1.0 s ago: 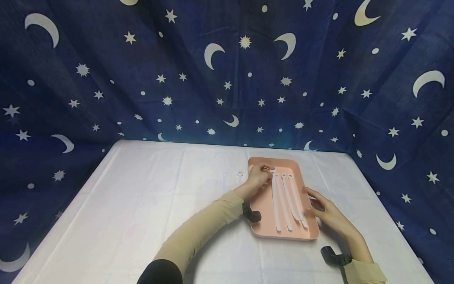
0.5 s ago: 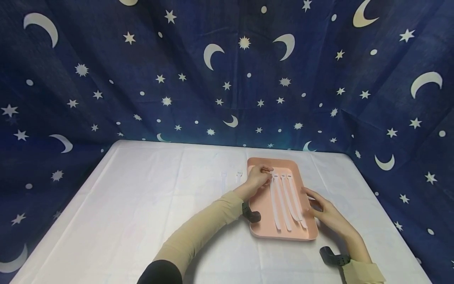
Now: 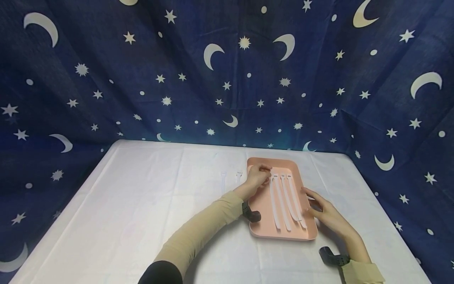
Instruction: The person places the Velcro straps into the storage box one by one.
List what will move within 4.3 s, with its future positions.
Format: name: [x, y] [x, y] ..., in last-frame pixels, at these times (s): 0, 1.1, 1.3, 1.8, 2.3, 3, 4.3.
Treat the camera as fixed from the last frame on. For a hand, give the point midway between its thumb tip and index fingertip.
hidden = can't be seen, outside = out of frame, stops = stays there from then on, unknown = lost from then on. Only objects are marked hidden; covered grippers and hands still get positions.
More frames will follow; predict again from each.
left hand: [273, 172] [272, 167] [269, 168] [258, 171] [245, 176] [227, 172] [223, 170]

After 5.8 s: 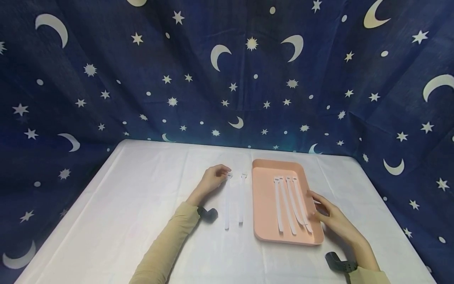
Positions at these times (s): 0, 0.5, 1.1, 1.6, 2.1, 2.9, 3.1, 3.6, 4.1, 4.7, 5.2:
white Velcro strap: [228, 202] [227, 201] [228, 201] [228, 200] [229, 199] [233, 201] [235, 202] [241, 205] [251, 206] [262, 204] [267, 201]
left hand: [229, 175] [229, 175] [229, 174] [230, 171] [232, 168] [237, 168] [237, 168] [244, 170] [254, 171] [262, 168] [266, 167]

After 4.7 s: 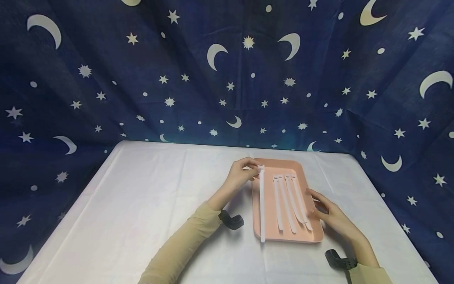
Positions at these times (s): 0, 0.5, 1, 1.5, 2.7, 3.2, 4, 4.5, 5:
white Velcro strap: [262, 204] [267, 200] stops
left hand: [261, 167] [265, 167] [271, 170] [270, 174] [270, 170] [270, 167] [261, 164] [249, 168] [243, 168]

